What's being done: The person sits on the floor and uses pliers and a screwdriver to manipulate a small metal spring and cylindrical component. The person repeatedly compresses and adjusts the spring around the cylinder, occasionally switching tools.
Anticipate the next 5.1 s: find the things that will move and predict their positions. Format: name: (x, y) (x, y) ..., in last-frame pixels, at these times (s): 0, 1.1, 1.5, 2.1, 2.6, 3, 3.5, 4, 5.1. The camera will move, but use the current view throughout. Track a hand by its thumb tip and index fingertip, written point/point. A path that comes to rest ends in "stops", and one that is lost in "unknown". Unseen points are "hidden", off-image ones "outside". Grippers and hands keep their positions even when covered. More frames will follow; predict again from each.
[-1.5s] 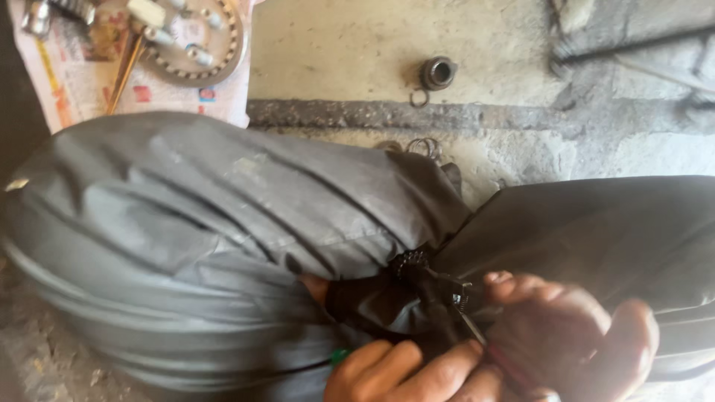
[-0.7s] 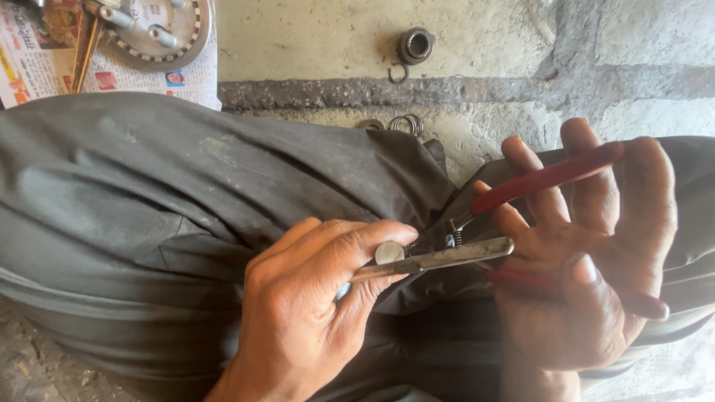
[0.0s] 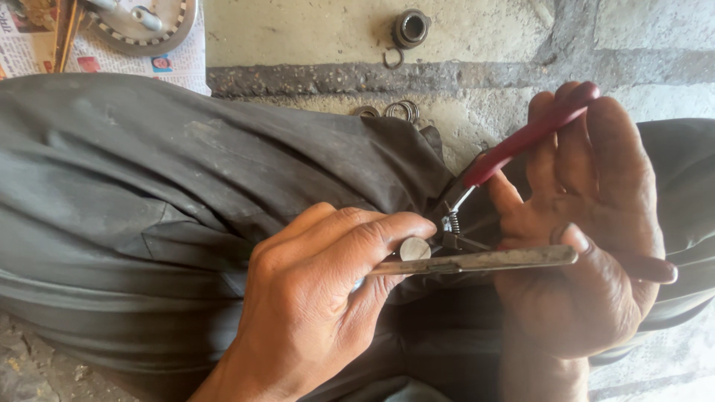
red-handled circlip pliers: (469, 212) (455, 198) (451, 191) (444, 259) (468, 261) (467, 236) (466, 230) (447, 201) (442, 225)
steel shaft with gear: (414, 250) (430, 254) (449, 270) (392, 278) (406, 277) (423, 260) (426, 262) stops
green-handled flat screwdriver: (402, 268) (424, 269) (440, 284) (284, 330) (357, 309) (428, 289) (423, 283) (423, 288) (426, 291)
left hand: (408, 255)/(414, 220) (427, 260)/(433, 232) (435, 274)/(447, 251) (427, 346)/(427, 333) (414, 320)/(423, 293) (398, 271)/(422, 231) (414, 263)/(422, 232) (420, 265)/(420, 240) (408, 266)/(423, 243)
right hand: (575, 225)/(606, 130) (527, 161)/(549, 85) (516, 161)/(540, 94) (577, 277)/(560, 257) (616, 298)/(629, 248) (614, 267)/(646, 202) (596, 252)/(626, 195) (550, 187)/(575, 122) (503, 289)/(515, 237)

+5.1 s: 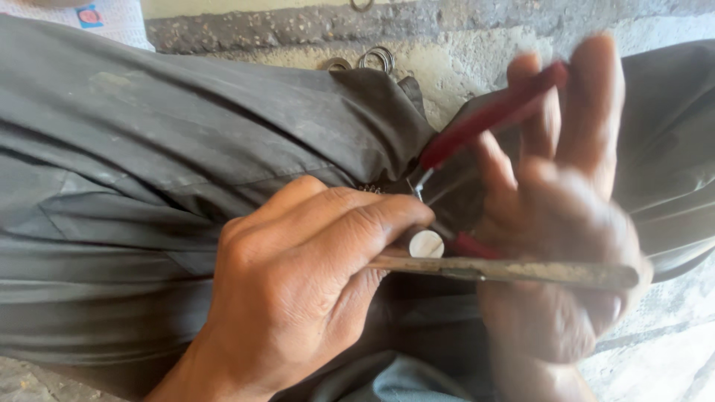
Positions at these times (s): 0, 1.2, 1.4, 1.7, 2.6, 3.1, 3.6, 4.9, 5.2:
red-handled circlip pliers: (438, 181) (457, 166) (453, 185) (443, 196) (444, 179) (437, 177) (443, 186) (441, 180) (437, 179)
steel shaft with gear: (418, 234) (383, 219) (406, 238) (424, 245) (395, 243) (408, 246) (382, 255) (416, 244) (418, 247)
green-handled flat screwdriver: (419, 266) (394, 304) (427, 278) (438, 275) (418, 315) (429, 294) (411, 332) (422, 276) (431, 286)
left hand: (395, 236)/(414, 205) (382, 252)/(391, 224) (396, 237)/(404, 209) (394, 244)/(413, 213) (392, 263)/(405, 234) (400, 252)/(407, 219) (389, 269)/(398, 244) (392, 245)/(406, 213) (398, 244)/(413, 217)
right hand: (519, 259)/(535, 191) (599, 200)/(637, 83) (584, 177)/(629, 92) (502, 236)/(583, 119) (546, 232)/(589, 174) (545, 204)/(582, 150) (550, 223)/(587, 184) (542, 177)/(570, 75) (535, 171)/(562, 90)

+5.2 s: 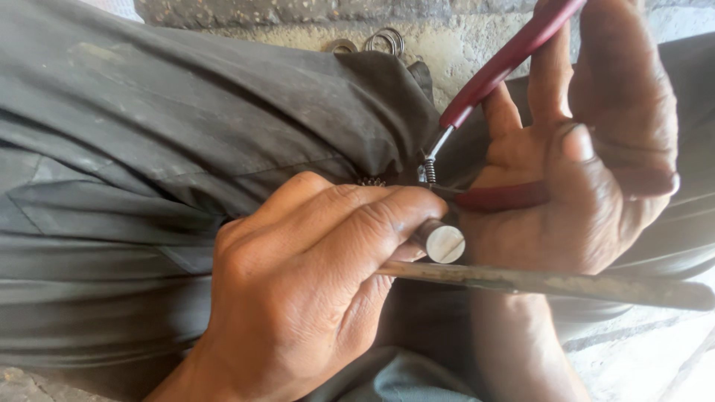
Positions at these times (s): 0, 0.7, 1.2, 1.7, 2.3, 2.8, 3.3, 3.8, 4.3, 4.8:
red-handled circlip pliers: (449, 162) (437, 180) (437, 190) (421, 194) (437, 228) (460, 183) (456, 184) (455, 169) (455, 157) (457, 156)
steel shaft with gear: (429, 231) (414, 233) (410, 230) (395, 242) (396, 282) (382, 173) (389, 169) (391, 191) (410, 199) (409, 198)
green-handled flat screwdriver: (441, 274) (440, 295) (441, 297) (441, 312) (325, 374) (366, 150) (368, 148) (375, 163) (394, 168) (391, 166)
left hand: (405, 228)/(426, 195) (405, 235)/(428, 207) (400, 247)/(430, 213) (409, 260)/(435, 226) (383, 364)/(345, 280) (436, 195)/(410, 183) (432, 195)/(400, 166) (436, 204)/(418, 172) (455, 216)/(425, 181) (452, 220)/(424, 183)
right hand: (561, 153)/(593, 67) (592, 185)/(587, 153) (488, 287)/(489, 299) (489, 327)/(600, 182) (479, 276)/(645, 201) (606, 215)/(649, 51) (574, 191)/(636, 56) (553, 182)/(621, 53) (557, 168)/(612, 45) (569, 154)/(634, 24)

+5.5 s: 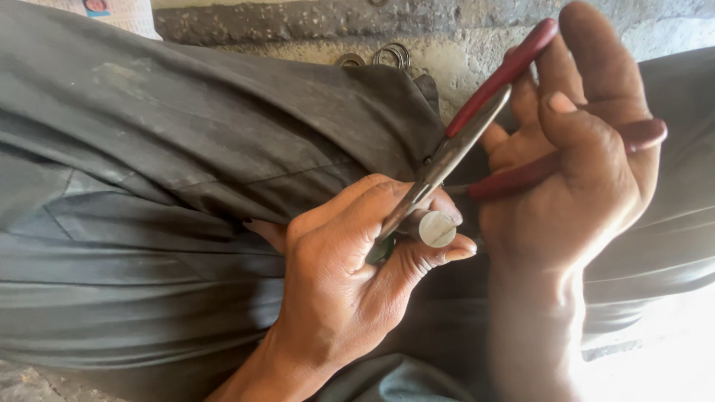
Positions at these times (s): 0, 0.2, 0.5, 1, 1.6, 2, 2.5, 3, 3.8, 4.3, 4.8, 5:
red-handled circlip pliers: (458, 162) (448, 153) (457, 165) (442, 178) (449, 258) (454, 208) (453, 191) (434, 173) (400, 214) (400, 218) (379, 245) (373, 260)
steel shaft with gear: (428, 226) (422, 224) (423, 218) (427, 213) (421, 224) (408, 218) (403, 220) (403, 229) (399, 252) (407, 234) (310, 259) (341, 264)
green-handled flat screwdriver: (413, 197) (405, 198) (406, 195) (410, 195) (406, 212) (387, 209) (384, 210) (385, 219) (394, 231) (383, 212) (309, 216) (328, 229)
left hand: (472, 240)/(443, 209) (465, 240)/(437, 209) (456, 230)/(431, 202) (451, 227)/(433, 193) (440, 231)/(426, 207) (435, 238)/(413, 212) (438, 239)/(410, 218) (436, 244)/(413, 220) (440, 271)/(415, 232) (432, 257)/(394, 230) (336, 276)/(304, 215) (358, 276)/(350, 236)
right hand: (568, 119)/(581, 24) (544, 107)/(573, 17) (523, 181)/(605, 85) (536, 216)/(549, 163) (447, 352)/(465, 249) (602, 260)/(640, 119) (577, 244)/(605, 113) (572, 142)/(610, 54) (479, 322)/(523, 184) (444, 288)/(489, 192) (443, 319)/(515, 220) (419, 342)/(480, 243)

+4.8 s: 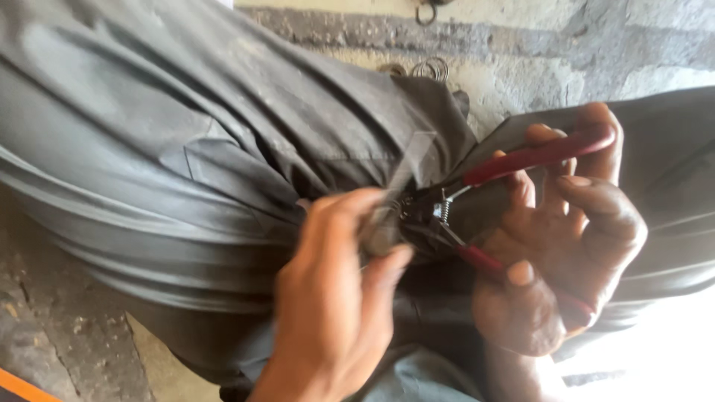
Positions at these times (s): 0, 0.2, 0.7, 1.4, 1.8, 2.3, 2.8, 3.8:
red-handled circlip pliers: (460, 210) (458, 219) (455, 237) (443, 248) (425, 247) (441, 225) (633, 150) (672, 96)
steel shaft with gear: (382, 229) (397, 242) (412, 256) (404, 229) (389, 249) (396, 234) (417, 176) (455, 129)
green-handled flat screwdriver: (393, 190) (397, 208) (440, 297) (454, 289) (428, 259) (406, 234) (398, 164) (405, 81)
left hand: (410, 240)/(389, 188) (416, 250)/(413, 216) (458, 271)/(431, 255) (449, 256)/(426, 250) (394, 277)/(390, 268) (391, 256)/(375, 202) (443, 160)/(449, 158) (413, 57)/(395, 60)
right hand: (515, 262)/(570, 195) (498, 276)/(545, 208) (515, 271)/(548, 237) (496, 264)/(530, 241) (458, 259)/(497, 234) (490, 246)/(542, 216) outside outside

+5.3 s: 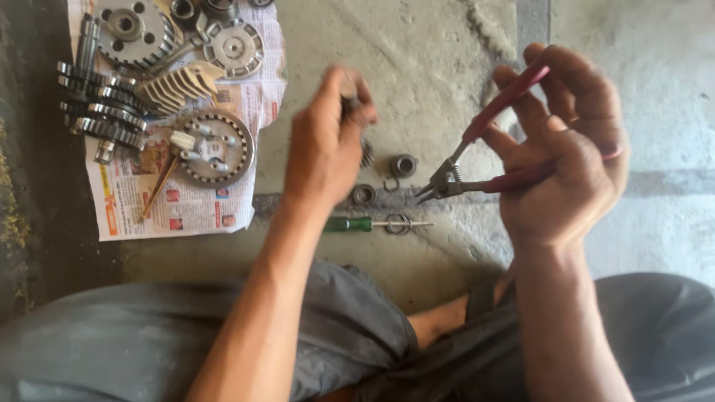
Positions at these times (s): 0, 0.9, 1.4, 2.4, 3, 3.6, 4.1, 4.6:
red-handled circlip pliers: (475, 165) (426, 114) (421, 109) (413, 93) (421, 106) (401, 112) (401, 119) (410, 119)
steel shaft with gear: (356, 125) (380, 105) (385, 103) (391, 106) (394, 112) (394, 113) (394, 118) (400, 119)
left hand: (372, 98)/(366, 93) (394, 114)/(391, 104) (402, 114)/(396, 103) (399, 117)/(398, 105) (405, 122)/(401, 110) (397, 121)/(399, 115) (404, 125)/(399, 113) (404, 124)/(404, 111)
right hand: (555, 129)/(558, 52) (471, 92)/(488, 35) (463, 84)/(477, 30) (447, 59)/(436, 37) (468, 70)/(464, 46) (411, 128)/(458, 59) (423, 119)/(449, 55) (425, 136)/(414, 103)

